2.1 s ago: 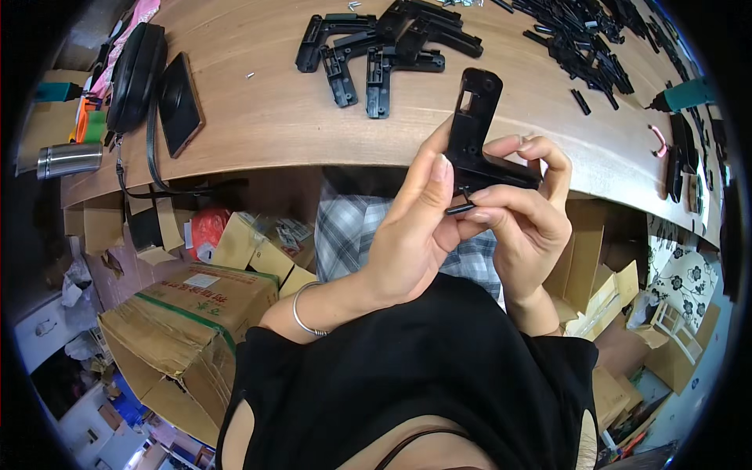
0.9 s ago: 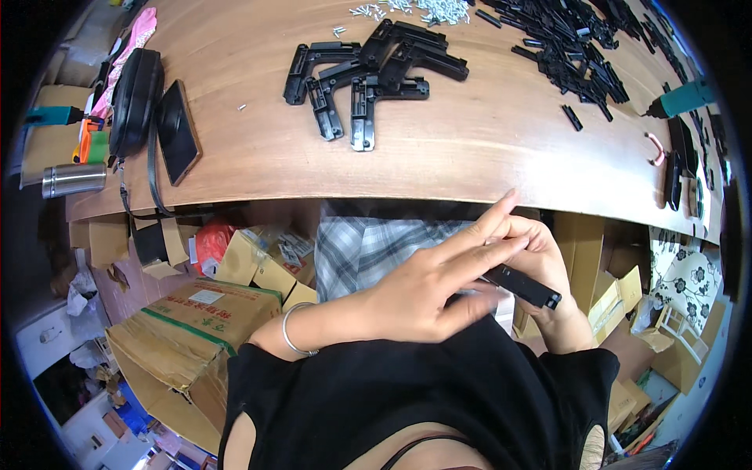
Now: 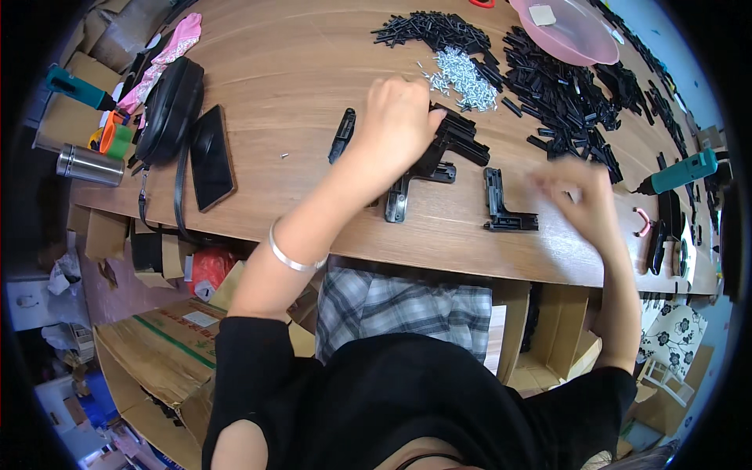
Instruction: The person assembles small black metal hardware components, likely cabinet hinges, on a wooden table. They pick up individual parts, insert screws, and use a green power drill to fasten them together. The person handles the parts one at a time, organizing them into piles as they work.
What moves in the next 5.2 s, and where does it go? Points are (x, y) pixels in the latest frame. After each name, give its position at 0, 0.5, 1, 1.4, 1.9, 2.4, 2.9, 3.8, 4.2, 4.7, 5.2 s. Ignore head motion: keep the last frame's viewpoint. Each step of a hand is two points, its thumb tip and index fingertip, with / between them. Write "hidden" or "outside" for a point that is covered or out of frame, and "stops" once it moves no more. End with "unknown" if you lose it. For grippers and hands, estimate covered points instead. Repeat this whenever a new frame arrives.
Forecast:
black L-shaped corner bracket: (501, 213) (501, 213) (501, 213) (501, 213) (501, 213) (501, 213) (501, 213) (501, 213) (532, 199) (528, 194) (528, 194)
black L-shaped corner bracket: (447, 117) (400, 85) (407, 198) (439, 234) (464, 260) (490, 298) (518, 337) (462, 243) (475, 206) (483, 219) (483, 219)
black L-shaped corner bracket: (450, 142) (450, 142) (450, 142) (450, 142) (450, 142) (450, 142) (450, 142) (450, 142) (450, 142) (446, 127) (397, 198)
small black T-shaped pin: hidden hidden (505, 164) (457, 276) (454, 294) hidden hidden hidden hidden hidden hidden
left hand: (439, 113)/(422, 102) (403, 92)/(389, 85) (386, 190)/(416, 177) (413, 236)/(442, 207) (444, 305)/(445, 228) (456, 315)/(479, 271) (484, 330)/(527, 286) (465, 242)/(450, 194) (510, 226)/(489, 173) (428, 139)/(424, 91) (394, 199)/(401, 164)
right hand: (551, 190)/(538, 176) (456, 43)/(455, 36) (522, 163)/(506, 144) (469, 284)/(479, 272) (456, 290)/(471, 289) (494, 305)/(471, 286) (514, 302)/(503, 295) (546, 246)/(538, 228) (569, 212)/(555, 191) (494, 52)/(489, 43) (477, 50)/(476, 42)

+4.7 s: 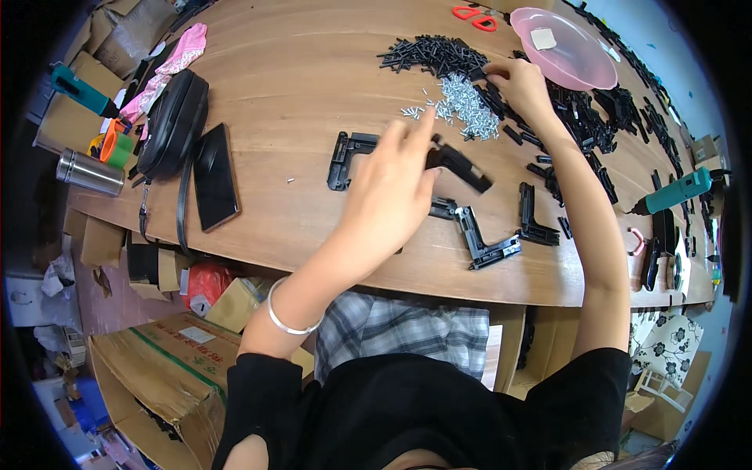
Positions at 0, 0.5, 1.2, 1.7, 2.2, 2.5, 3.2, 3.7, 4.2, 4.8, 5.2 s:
black L-shaped corner bracket: (479, 246) (479, 246) (479, 246) (479, 246) (479, 246) (479, 246) (483, 208) (485, 219) stops
black L-shaped corner bracket: (448, 157) (400, 230) (449, 259) (478, 288) (483, 356) (452, 286) (454, 231) (462, 234) stops
black L-shaped corner bracket: (366, 189) (366, 189) (366, 189) (366, 189) (366, 189) (366, 189) (375, 153) (335, 173) (353, 222) (438, 275) (471, 291)
small black T-shaped pin: hidden (478, 72) (459, 298) (463, 316) hidden hidden hidden hidden hidden hidden hidden
small black T-shaped pin: hidden hidden hidden hidden hidden hidden hidden hidden (427, 206) (437, 299) hidden
left hand: (429, 169)/(427, 121) (398, 232)/(403, 194) (423, 265)/(434, 224) (455, 321)/(461, 262) (457, 357)/(496, 323) (452, 293)/(444, 250) (397, 204)/(401, 175) (342, 186)/(332, 158) (344, 223)/(357, 188) (433, 310)/(430, 238) (458, 327)/(465, 264)
right hand: (493, 76)/(487, 67) (476, 74)/(475, 66) (470, 310)/(473, 291) (469, 328)/(488, 314) (476, 332)/(465, 327) (469, 330)/(483, 301) (485, 254)/(479, 231) (444, 68)/(449, 59) (436, 222)/(426, 206) (459, 308)/(459, 295) (473, 323)/(478, 314)

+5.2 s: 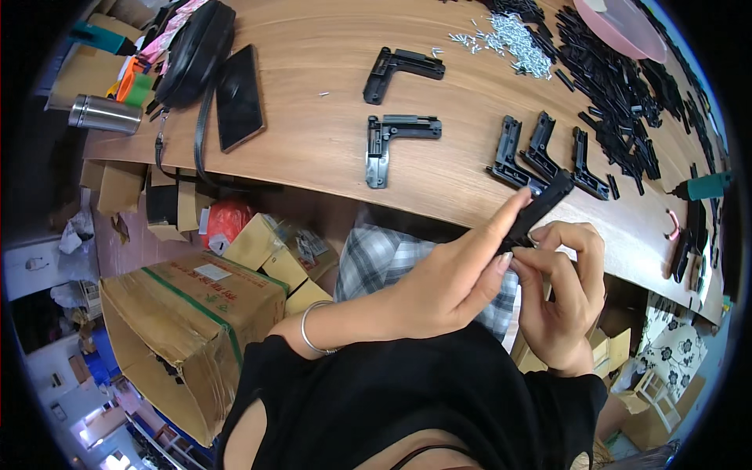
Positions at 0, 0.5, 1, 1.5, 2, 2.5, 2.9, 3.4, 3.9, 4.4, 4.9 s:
black L-shaped corner bracket: (531, 216) (532, 265) (460, 201) (456, 167) (463, 165) stops
black L-shaped corner bracket: (388, 135) (388, 135) (388, 135) (388, 135) (346, 122) (354, 145) (417, 162) (468, 189) (504, 225) (514, 285) (364, 166)
small black T-shaped pin: hidden hidden hidden hidden outside (460, 5) (531, 152) (470, 234) hidden hidden hidden
left hand: (505, 265)/(518, 193) (501, 271)/(533, 236) (461, 202)/(452, 163) (417, 169)/(416, 128) (353, 133)/(339, 106) (335, 146)/(369, 127) (388, 161)/(429, 137) (441, 196)/(467, 164) (471, 258)/(480, 186) (471, 295)/(516, 247) (358, 165)/(332, 124)
right hand: (518, 266)/(528, 253) (519, 269)/(502, 249) (485, 255)/(502, 216) (501, 229)/(491, 190) outside outside/(463, 4) (539, 151)/(523, 139) (481, 253)/(486, 228) (484, 255)/(537, 194) (492, 285)/(471, 262) (557, 137)/(548, 110)

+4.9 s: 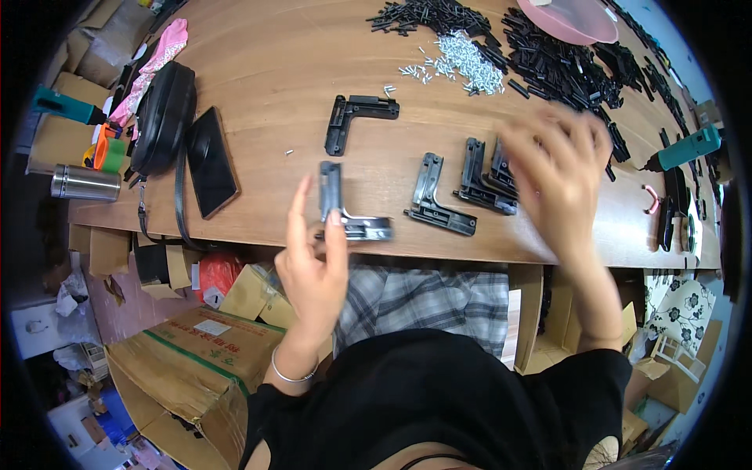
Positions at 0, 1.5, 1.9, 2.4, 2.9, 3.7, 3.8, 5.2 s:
black L-shaped corner bracket: (341, 217) (344, 194) stops
black L-shaped corner bracket: (349, 113) (423, 138) (490, 201) (529, 249) (536, 319) (356, 119) (353, 120) (415, 82)
small black T-shaped pin: hidden (514, 150) (471, 236) hidden hidden hidden hidden hidden
left hand: (335, 217)/(305, 179) (403, 124)/(428, 116) (457, 194)/(475, 163) (485, 279)/(492, 196) (473, 314)/(521, 260) (332, 114)/(311, 96) (328, 116)/(311, 101) (503, 103)/(535, 92)
right hand: (524, 156)/(511, 132) (532, 167)/(529, 148) (486, 238)/(490, 225) (530, 272)/(544, 200) (508, 292)/(492, 279) (597, 189)/(599, 174) (597, 185)/(598, 171) (590, 86)/(582, 79)

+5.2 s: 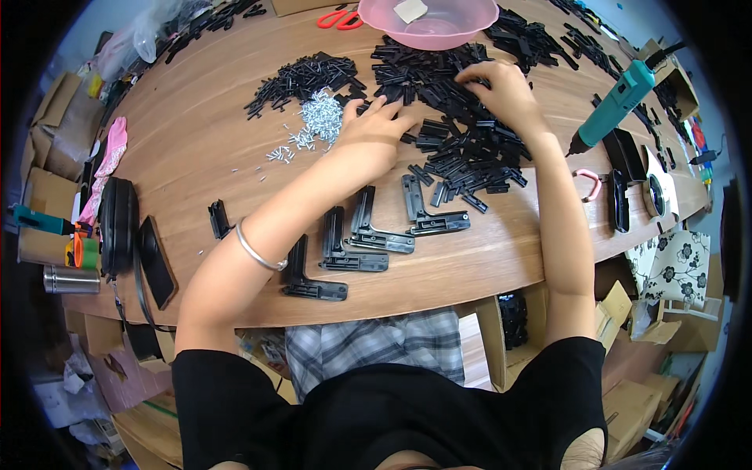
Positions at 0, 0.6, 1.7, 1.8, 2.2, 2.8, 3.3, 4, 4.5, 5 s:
short black channel inserts: hidden (403, 85) (379, 92) (375, 113) (374, 227) (405, 258) (397, 261) hidden hidden hidden
short black channel insert: hidden hidden (409, 78) (422, 81) (453, 152) (427, 230) (418, 231) hidden hidden hidden
left hand: (379, 146)/(411, 120) (399, 93)/(402, 77) (386, 108)/(384, 84) (380, 127)/(381, 103) (386, 236)/(391, 211) (406, 266)/(407, 241) (391, 265)/(392, 240) (389, 301)/(381, 241) (384, 281)/(385, 245) (384, 277)/(385, 244)
right hand: (473, 86)/(462, 82) (435, 93)/(433, 92) (420, 85)/(415, 70) (424, 87)/(418, 73) (476, 168)/(460, 151) (451, 230)/(446, 218) (456, 244)/(433, 228) (461, 206)/(452, 199) (443, 129)/(434, 119) (420, 99)/(421, 86)

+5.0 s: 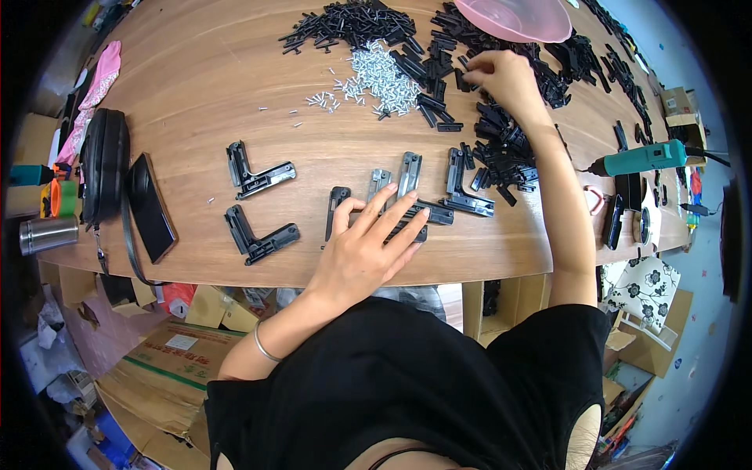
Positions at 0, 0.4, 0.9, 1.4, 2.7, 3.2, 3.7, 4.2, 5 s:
left hand: (412, 245)/(421, 215) (414, 241)/(425, 212) (405, 252)/(405, 205) (406, 246)/(405, 215) (407, 251)/(403, 200) (412, 256)/(396, 205) (393, 272)/(374, 213) (392, 270)/(371, 216) (387, 267)/(368, 216)
right hand: (470, 76)/(472, 63) (485, 93)/(477, 74) (487, 102)/(478, 82) (491, 66)/(489, 57) (427, 230)/(423, 219) (472, 74)/(476, 62) (461, 49)/(449, 33) (470, 59)/(456, 39) (462, 68)/(461, 52)

